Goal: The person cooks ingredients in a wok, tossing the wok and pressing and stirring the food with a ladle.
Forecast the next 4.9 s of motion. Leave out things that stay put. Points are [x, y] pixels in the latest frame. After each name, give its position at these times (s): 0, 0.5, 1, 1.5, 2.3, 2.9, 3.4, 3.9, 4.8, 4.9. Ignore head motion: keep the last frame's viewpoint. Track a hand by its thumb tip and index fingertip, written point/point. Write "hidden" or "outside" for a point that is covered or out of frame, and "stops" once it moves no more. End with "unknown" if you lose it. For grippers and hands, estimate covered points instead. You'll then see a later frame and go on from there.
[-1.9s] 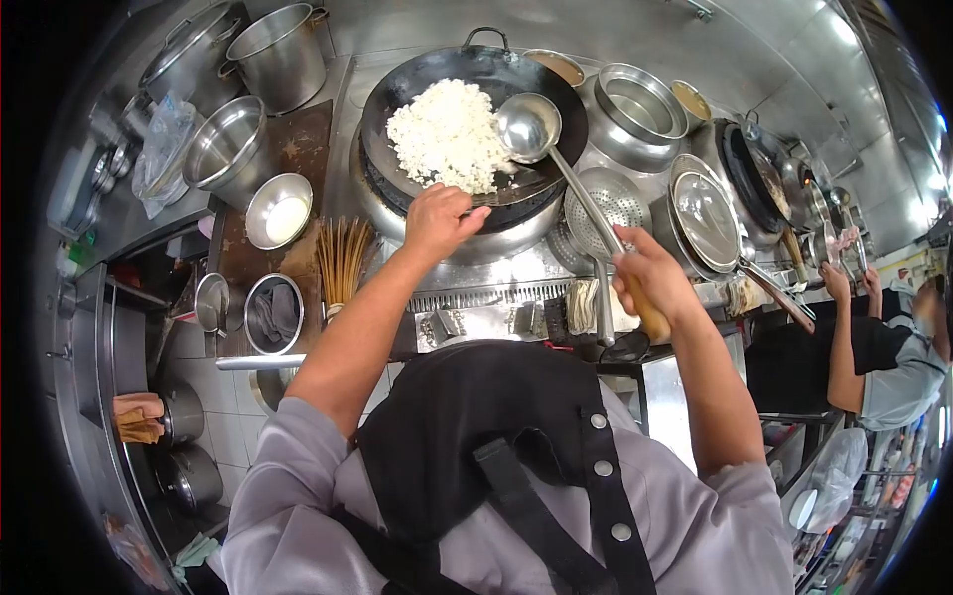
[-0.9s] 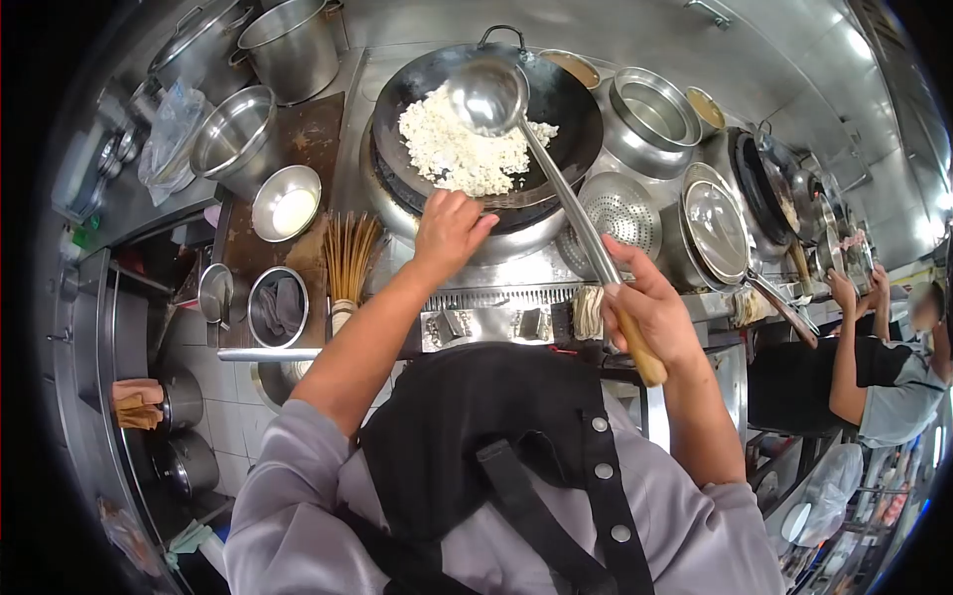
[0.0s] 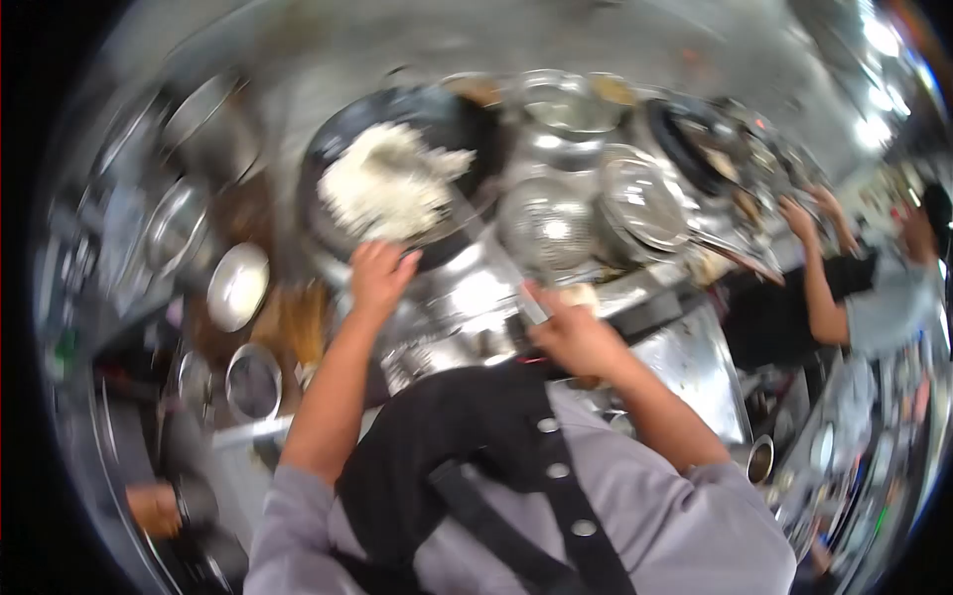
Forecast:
black wok: [399, 170] [423, 166] [396, 177] [392, 178] [390, 202] [391, 189] [383, 171] [388, 165] [407, 161] [410, 161]
steel ladle with wooden handle: [474, 223] [487, 294] [473, 279] [472, 268] [483, 285] [488, 257] [469, 256] [515, 186] [449, 243] [454, 246]
left hand: [416, 253]/[402, 254] [431, 245]/[407, 255] [449, 272]/[430, 284] [441, 279]/[417, 290] [438, 306]/[410, 315] [443, 288]/[418, 299] [425, 245]/[405, 253] [425, 243]/[402, 253] [434, 243]/[410, 253] [434, 242]/[411, 254]
right hand: [539, 331]/[529, 284] [545, 377]/[540, 338] [558, 363]/[548, 321] [561, 350]/[549, 306] [577, 366]/[565, 324] [566, 336]/[560, 299] [532, 359]/[529, 328] [517, 272]/[531, 232] [491, 332]/[491, 291] [495, 337]/[493, 295]

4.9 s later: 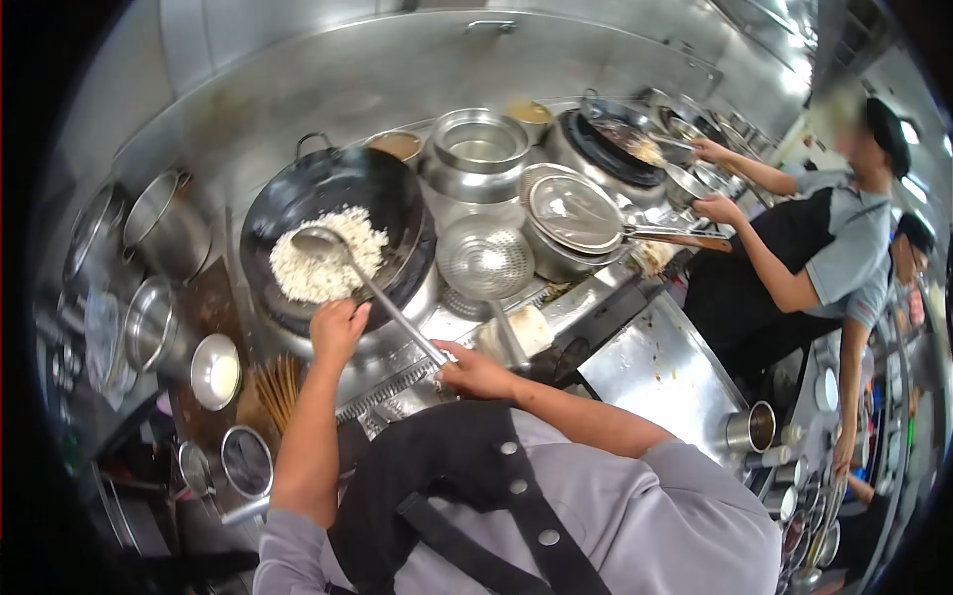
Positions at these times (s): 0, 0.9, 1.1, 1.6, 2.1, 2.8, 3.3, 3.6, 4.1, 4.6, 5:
steel ladle with wooden handle: [384, 302] [396, 310] [391, 311] [398, 319] [401, 324] [386, 293] [363, 308] [388, 288] [414, 308] [419, 316] [427, 333]
right hand: [438, 376]/[431, 339] [461, 389]/[455, 351] [458, 391]/[451, 353] [459, 394]/[455, 366] [464, 396]/[460, 365] [467, 368]/[446, 328] [427, 344]/[411, 325] [440, 364]/[432, 331] [479, 386]/[467, 354] [482, 389]/[470, 357] [525, 393]/[504, 360]

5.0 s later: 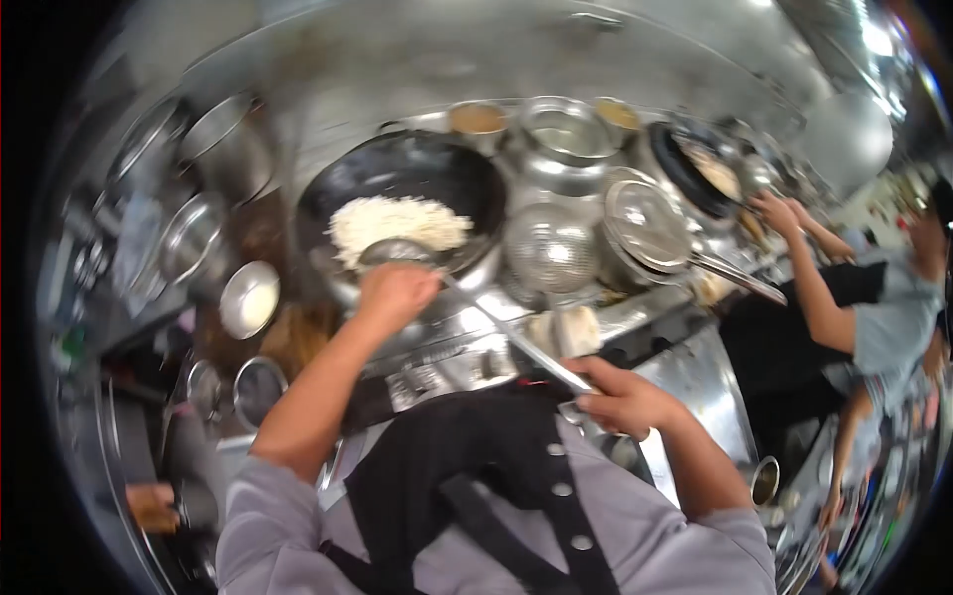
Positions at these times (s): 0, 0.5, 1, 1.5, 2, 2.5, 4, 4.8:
black wok: [402, 211] [394, 224] [394, 222] [395, 219] [395, 218] [409, 202] [384, 201] [389, 202]
steel ladle with wooden handle: [488, 315] [492, 312] [494, 318] [485, 314] [474, 298] [466, 305] [442, 242] [453, 273]
left hand: [440, 276]/[424, 288] [432, 310]/[411, 322] [434, 302]/[412, 315] [441, 293]/[421, 305] [440, 304]/[421, 315] [436, 269]/[416, 282] [422, 267]/[406, 278] [423, 270]/[404, 284]
right hand: [572, 397]/[558, 360] [573, 398]/[562, 358] [571, 406]/[561, 362] [566, 408]/[558, 368] [547, 384]/[539, 344] [524, 402]/[523, 365] [484, 318]/[472, 288] [521, 338]/[504, 298]

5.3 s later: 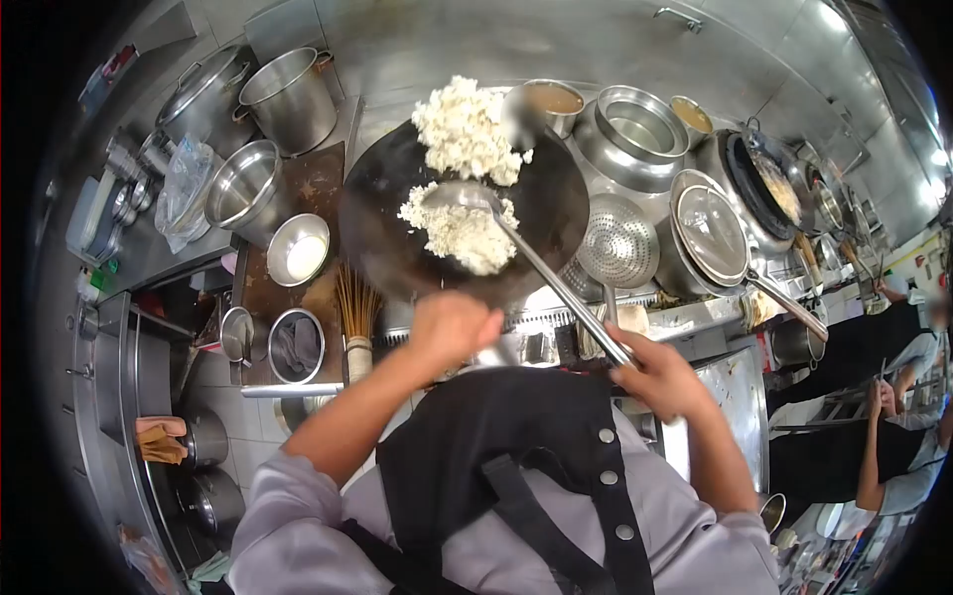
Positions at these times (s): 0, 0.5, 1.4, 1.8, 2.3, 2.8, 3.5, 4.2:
black wok: [465, 213] [467, 198] [460, 163] [513, 167] [522, 160] [522, 160] [519, 159] [464, 169]
left hand: [501, 317]/[474, 325] [499, 300]/[469, 307] [497, 241]/[477, 250] stops
right hand: [616, 369]/[609, 319] [634, 391]/[628, 344] [568, 475]/[574, 470] [584, 415]/[592, 408] [579, 384]/[572, 376] [583, 378]/[581, 374] [579, 379]/[582, 376] [659, 373]/[648, 365]

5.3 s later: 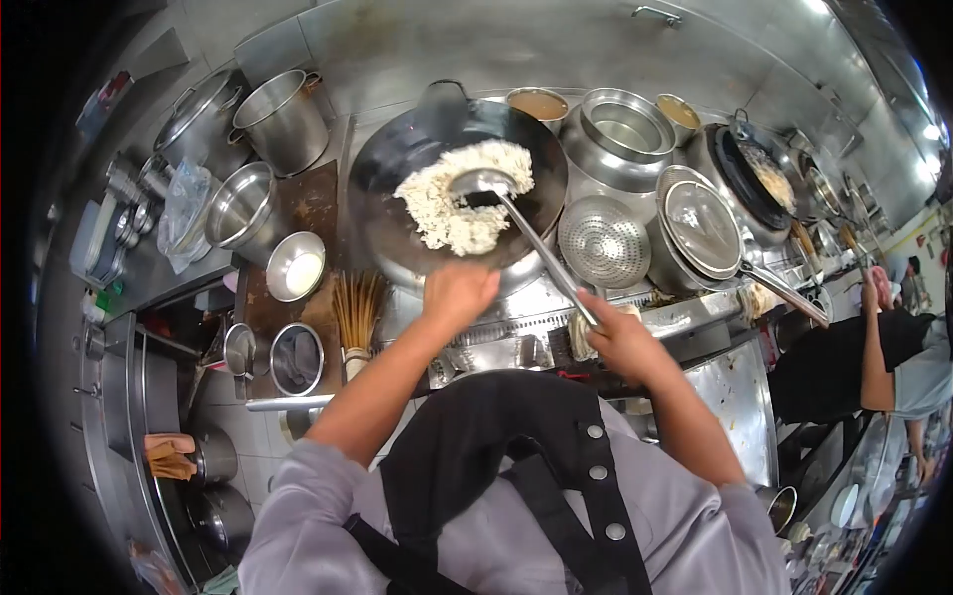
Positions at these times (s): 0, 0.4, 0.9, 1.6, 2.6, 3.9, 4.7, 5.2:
black wok: [459, 189] [447, 183] [449, 189] [442, 178] [440, 176] [445, 174] [452, 170] [470, 182]
steel ladle with wooden handle: [538, 245] [534, 276] [529, 260] [519, 219] [490, 228] [479, 200] [473, 192] [535, 292]
left hand: [497, 282]/[476, 292] [488, 267]/[468, 278] [491, 287]/[468, 295] [478, 245]/[457, 256] [477, 248]/[456, 257] [474, 250]/[454, 257] [479, 247]/[456, 255] [486, 253]/[468, 263]
right hand: [596, 339]/[589, 291] [597, 364]/[589, 319] [594, 364]/[586, 319] [514, 277]/[525, 249] [507, 286]/[509, 255] [488, 238]/[491, 221] [500, 251]/[498, 220] [600, 378]/[590, 338]

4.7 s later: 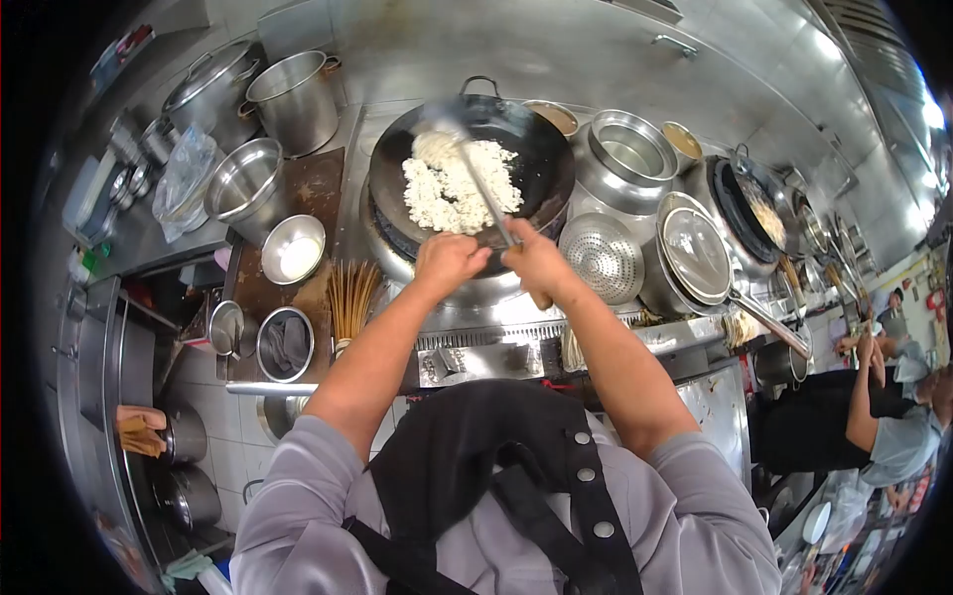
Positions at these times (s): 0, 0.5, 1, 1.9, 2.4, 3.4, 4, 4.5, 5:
black wok: [472, 171] [489, 186] [491, 223] [488, 233] [496, 218] [502, 177] stops
steel ladle with wooden handle: [485, 196] [550, 301] [572, 298] [579, 300] [587, 304] [551, 294] [552, 298] [553, 304] [556, 309]
left hand: [490, 250]/[465, 256] [497, 256]/[477, 264] [496, 332]/[472, 340] [488, 337]/[468, 340] [490, 335]/[466, 339] [499, 248]/[477, 256] stops
right hand: [510, 256]/[510, 225] [599, 386]/[591, 347] [612, 379]/[602, 333] [617, 383]/[610, 339] [624, 391]/[618, 346] [571, 384]/[575, 348] [572, 389]/[578, 352] [574, 395]/[579, 358] [576, 399]/[582, 362]

